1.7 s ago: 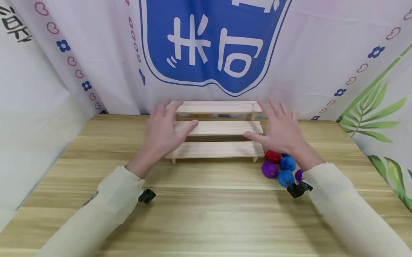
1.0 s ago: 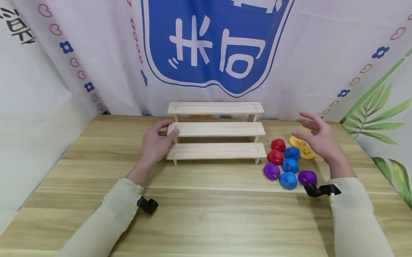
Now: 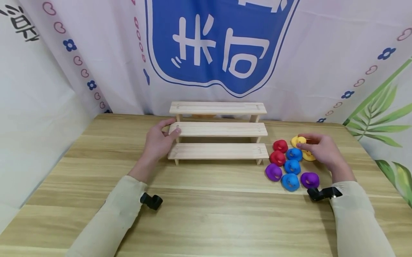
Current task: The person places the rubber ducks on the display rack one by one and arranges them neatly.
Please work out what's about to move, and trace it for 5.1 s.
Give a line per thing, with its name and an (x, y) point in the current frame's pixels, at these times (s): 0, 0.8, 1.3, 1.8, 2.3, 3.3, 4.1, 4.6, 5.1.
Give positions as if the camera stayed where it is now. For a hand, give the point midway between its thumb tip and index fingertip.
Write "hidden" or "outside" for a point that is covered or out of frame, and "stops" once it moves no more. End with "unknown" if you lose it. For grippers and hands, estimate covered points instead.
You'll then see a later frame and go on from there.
yellow rubber duck: (298, 142) (296, 139) (294, 132) (288, 125) (281, 121) (258, 114) (216, 110) (203, 107) (198, 105)
right hand: (292, 138) (290, 136) (287, 129) (281, 122) (275, 118) (251, 114) (210, 109) (197, 106) (191, 103)

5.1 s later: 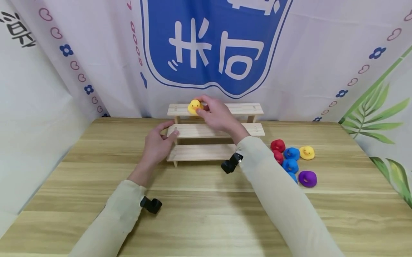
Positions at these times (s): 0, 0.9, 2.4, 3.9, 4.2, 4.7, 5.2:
right hand: (188, 105) (183, 103) (244, 118) (273, 137) (272, 140) stops

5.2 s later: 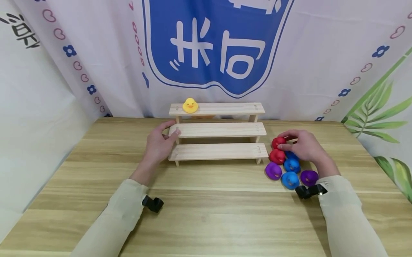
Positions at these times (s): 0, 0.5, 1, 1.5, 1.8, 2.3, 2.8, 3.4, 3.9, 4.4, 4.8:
red rubber duck: (279, 143) (281, 131) (283, 127) (281, 124) (275, 123) (262, 118) (245, 108) (229, 107) (225, 106) stops
right hand: (272, 141) (273, 130) (273, 125) (270, 123) (265, 123) (255, 118) (238, 109) (223, 107) (218, 104) (218, 104) (224, 105)

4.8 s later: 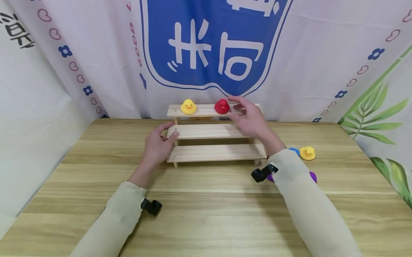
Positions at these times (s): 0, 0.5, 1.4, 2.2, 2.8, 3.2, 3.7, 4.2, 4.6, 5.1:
yellow rubber duck: (308, 153) (308, 153) (308, 153) (308, 153) (306, 152) (306, 152) (305, 148) (300, 137) (294, 130) (287, 126)
right hand: (222, 106) (253, 109) (284, 122) (297, 135) (296, 148) (292, 152) (293, 147) (291, 136) (288, 130) (280, 125)

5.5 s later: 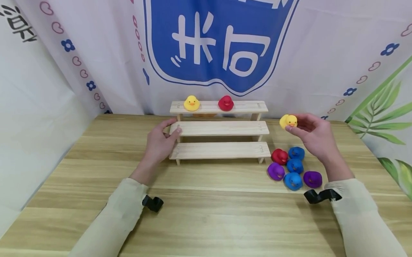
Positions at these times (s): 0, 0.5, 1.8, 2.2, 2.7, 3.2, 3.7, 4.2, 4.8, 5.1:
yellow rubber duck: (288, 121) (286, 122) (267, 112) (260, 104) (257, 103) stops
right hand: (282, 121) (280, 121) (262, 110) (254, 102) (251, 100) (256, 99) (282, 112) (294, 133) (290, 146) (288, 148)

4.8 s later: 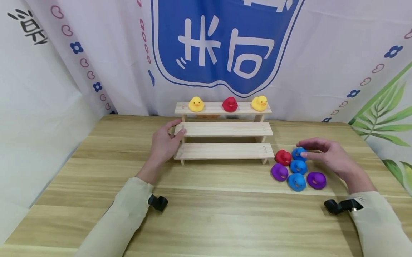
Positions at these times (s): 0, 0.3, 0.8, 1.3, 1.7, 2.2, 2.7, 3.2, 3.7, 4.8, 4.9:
blue rubber duck: (299, 153) (299, 153) (299, 152) (299, 149) (299, 145) (298, 140) (284, 139) (265, 135) (248, 130) (204, 126) (202, 126)
right hand: (293, 147) (291, 149) (289, 150) (291, 146) (290, 142) (286, 138) (273, 138) (255, 134) (240, 130) (195, 125) (193, 126)

